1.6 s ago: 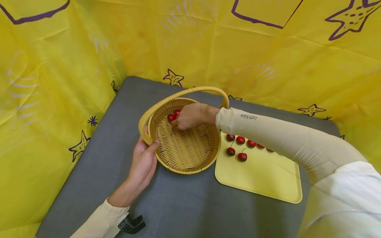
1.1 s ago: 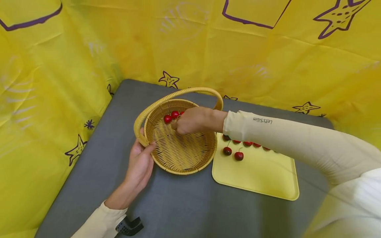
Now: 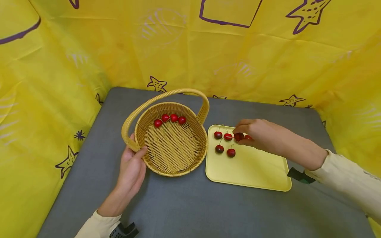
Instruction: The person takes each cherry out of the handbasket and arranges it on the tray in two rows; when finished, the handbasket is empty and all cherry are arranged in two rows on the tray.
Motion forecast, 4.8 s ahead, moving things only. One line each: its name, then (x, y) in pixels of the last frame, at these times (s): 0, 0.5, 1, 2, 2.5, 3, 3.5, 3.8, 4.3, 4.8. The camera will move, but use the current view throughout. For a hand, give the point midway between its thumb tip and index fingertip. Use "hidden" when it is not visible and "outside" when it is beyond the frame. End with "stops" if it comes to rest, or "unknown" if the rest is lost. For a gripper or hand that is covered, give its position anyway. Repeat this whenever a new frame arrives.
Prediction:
red cherry: (239, 137) (246, 146) (243, 152) stops
right hand: (236, 143) (243, 152) (241, 157) (240, 158) (237, 142) (182, 124) (170, 118) (168, 117) (172, 119) (175, 128)

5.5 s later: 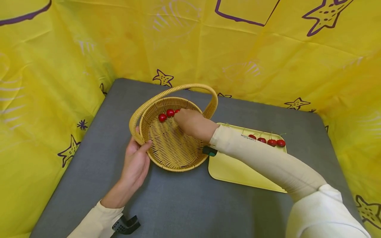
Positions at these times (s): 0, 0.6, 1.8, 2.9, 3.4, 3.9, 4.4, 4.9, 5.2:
red cherry: hidden (187, 132) (261, 147) (256, 153) stops
right hand: (180, 126) (183, 137) (263, 147) (257, 153) (258, 154) (258, 153) (257, 138) (189, 117) (170, 108)

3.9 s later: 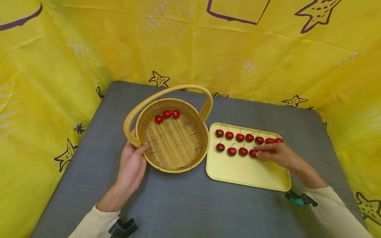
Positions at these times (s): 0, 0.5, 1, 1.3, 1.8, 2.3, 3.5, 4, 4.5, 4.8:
red cherry: (176, 114) (176, 114) (176, 114) (175, 115) (174, 116) (175, 118) (239, 127) (272, 139) (272, 148) (269, 151)
right hand: (255, 153) (252, 138) (182, 119) (165, 110) (175, 115) (174, 119) (238, 131) (273, 139) (274, 149) (270, 151)

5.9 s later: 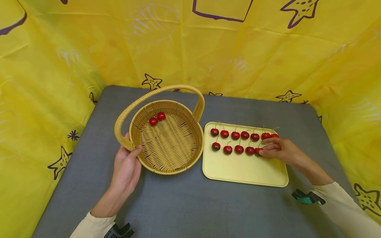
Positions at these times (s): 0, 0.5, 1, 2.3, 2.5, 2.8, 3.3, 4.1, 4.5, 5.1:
red cherry: (153, 121) (153, 121) (153, 121) hidden hidden hidden hidden hidden (164, 128) (168, 133)
right hand: (260, 148) (259, 150) (268, 148) (148, 127) (144, 123) (145, 124) (156, 122) (159, 125) (165, 133) (164, 141)

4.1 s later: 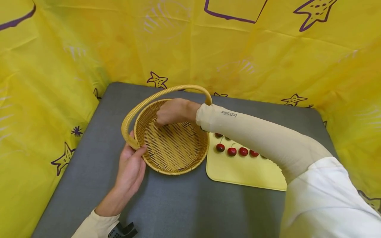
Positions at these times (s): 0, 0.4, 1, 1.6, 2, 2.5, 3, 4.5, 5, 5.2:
red cherry: hidden (169, 128) (173, 133) (236, 139) (276, 145) (279, 153) (275, 154) stops
right hand: (164, 124) (170, 133) (169, 141) (232, 144) (273, 147) (277, 153) (272, 154) (275, 155) (266, 138) (239, 139)

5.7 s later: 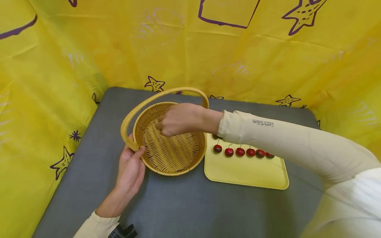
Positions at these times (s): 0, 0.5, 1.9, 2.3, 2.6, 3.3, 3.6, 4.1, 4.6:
red cherry: hidden hidden hidden hidden (220, 138) (276, 142) (282, 150) (280, 153) (277, 155)
right hand: (168, 130) (157, 120) (164, 128) (188, 135) (219, 140) (277, 145) (283, 151) (280, 154) (277, 154)

